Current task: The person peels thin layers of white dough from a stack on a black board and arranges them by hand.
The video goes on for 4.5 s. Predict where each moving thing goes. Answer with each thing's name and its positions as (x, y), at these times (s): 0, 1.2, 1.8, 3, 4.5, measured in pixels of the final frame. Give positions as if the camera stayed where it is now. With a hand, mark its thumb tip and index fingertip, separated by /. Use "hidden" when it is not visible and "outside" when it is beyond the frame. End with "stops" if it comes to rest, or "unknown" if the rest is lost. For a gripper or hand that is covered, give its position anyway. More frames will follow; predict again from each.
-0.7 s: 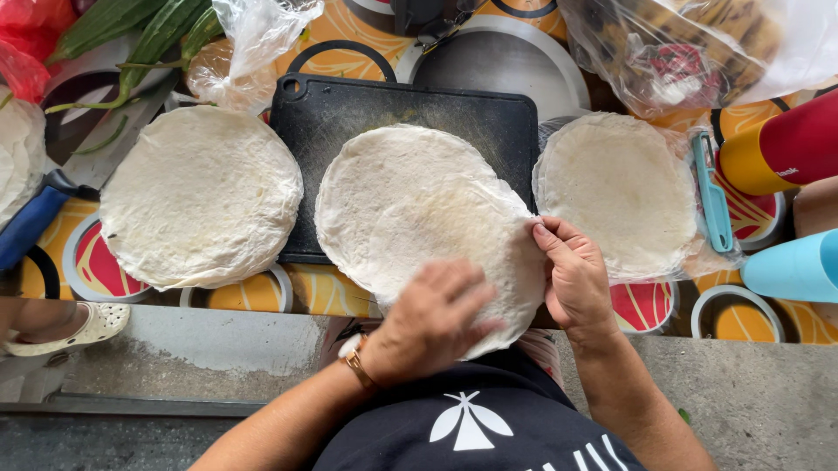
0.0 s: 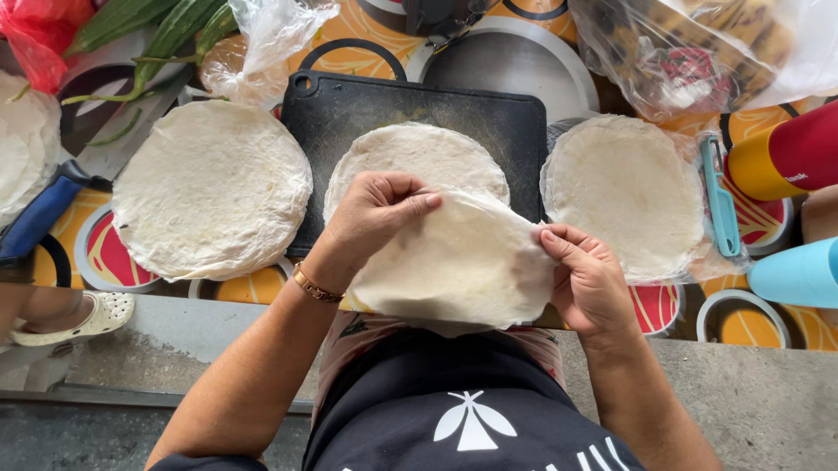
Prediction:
thin round white dough sheet: (452, 259) (458, 271) (461, 277) (469, 224) (477, 227)
left hand: (437, 203)/(439, 208) (471, 228)/(469, 194) (465, 239)/(447, 194) (399, 243)/(389, 203) (422, 274)/(409, 230)
right hand: (549, 237)/(541, 234) (529, 236)/(527, 213) (528, 241)/(530, 210) (443, 307)/(458, 282) (446, 272)/(443, 263)

